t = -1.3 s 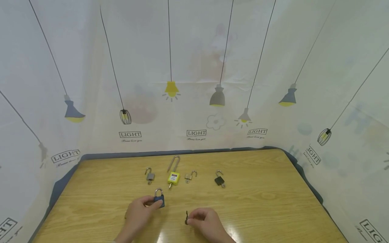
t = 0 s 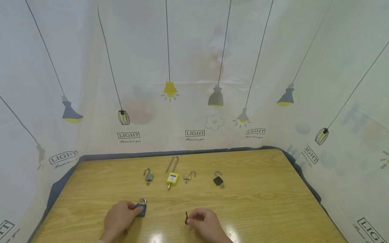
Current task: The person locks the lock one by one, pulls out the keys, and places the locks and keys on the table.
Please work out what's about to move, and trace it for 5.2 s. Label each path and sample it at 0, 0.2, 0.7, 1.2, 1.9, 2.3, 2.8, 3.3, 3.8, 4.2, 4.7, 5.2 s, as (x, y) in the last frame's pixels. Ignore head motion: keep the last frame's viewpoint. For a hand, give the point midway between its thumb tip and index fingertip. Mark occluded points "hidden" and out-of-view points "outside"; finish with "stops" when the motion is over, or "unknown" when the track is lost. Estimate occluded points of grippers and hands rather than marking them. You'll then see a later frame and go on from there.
round-headed metal key: (187, 218) (187, 218) (184, 219) (172, 221) (144, 228) (140, 229) stops
left hand: (143, 205) (143, 205) (142, 207) (141, 206) (131, 196) (130, 197) (130, 197) (130, 199) (133, 196) (140, 193) (146, 189) (150, 179)
right hand: (188, 216) (188, 215) (185, 217) (174, 219) (148, 227) (144, 225) (143, 225) (144, 224) (158, 219) (178, 210) (197, 203) (203, 201)

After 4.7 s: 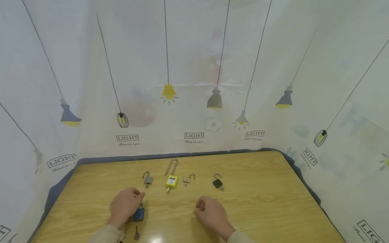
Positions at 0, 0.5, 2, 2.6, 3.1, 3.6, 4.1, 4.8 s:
silver padlock: (148, 180) (148, 180) (149, 177) (151, 177) (150, 175) (170, 186) (184, 200) (188, 205)
left hand: (145, 192) (149, 182) (152, 181) (152, 181) (156, 177) (172, 187) (186, 200) (190, 204)
right hand: (196, 206) (202, 203) (204, 205) (203, 205) (201, 205) (197, 200) (195, 188) (194, 191)

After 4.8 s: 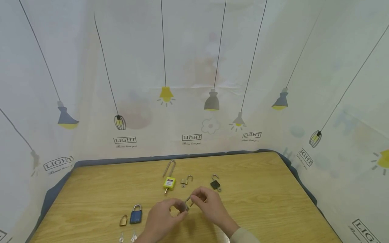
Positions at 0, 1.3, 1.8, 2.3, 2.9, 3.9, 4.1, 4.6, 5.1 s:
silver padlock: (185, 206) (188, 213) (189, 214) (188, 215) (187, 212) (185, 207) stops
right hand: (191, 192) (188, 197) (189, 199) (188, 201) (188, 197) (185, 210) stops

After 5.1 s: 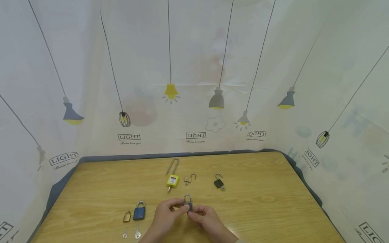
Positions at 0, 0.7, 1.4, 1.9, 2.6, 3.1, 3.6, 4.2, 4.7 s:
silver padlock: (188, 205) (187, 203) (187, 204) (185, 201) (163, 207) (157, 210) stops
small silver key: (189, 213) (188, 212) (188, 214) (185, 219) (185, 221) (185, 222) (185, 222) (184, 222) (178, 227)
left hand: (189, 198) (188, 198) (188, 197) (185, 196) (165, 201) (159, 205) (158, 205) stops
right hand: (189, 208) (189, 208) (188, 210) (187, 217) (188, 219) (187, 220) (186, 220) (185, 220) (180, 225)

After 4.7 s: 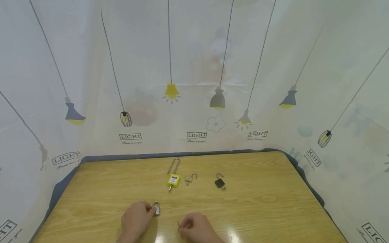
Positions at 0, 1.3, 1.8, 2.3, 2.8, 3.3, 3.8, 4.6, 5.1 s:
small silver key: (179, 226) (156, 226) (157, 224) (158, 223) (158, 223) (156, 225) stops
left hand: (157, 205) (145, 199) (144, 199) (144, 199) (144, 199) (145, 199) (145, 199) (158, 190) (170, 183)
right hand: (181, 225) (160, 224) (161, 223) (161, 222) (160, 221) (160, 222) (162, 220) (195, 207) (206, 204)

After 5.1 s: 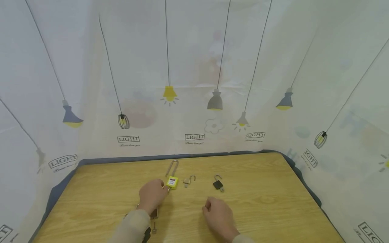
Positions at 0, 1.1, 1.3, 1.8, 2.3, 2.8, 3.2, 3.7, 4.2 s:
yellow long-shackle padlock with key: (173, 182) (174, 181) (173, 181) (174, 182) (171, 179) (171, 181) (175, 189) (181, 198) (183, 203)
left hand: (168, 186) (175, 184) (175, 184) (175, 184) (173, 182) (174, 182) (178, 188) (184, 196) (186, 202)
right hand: (204, 205) (207, 207) (206, 206) (206, 207) (205, 207) (204, 206) (202, 197) (207, 178) (207, 175)

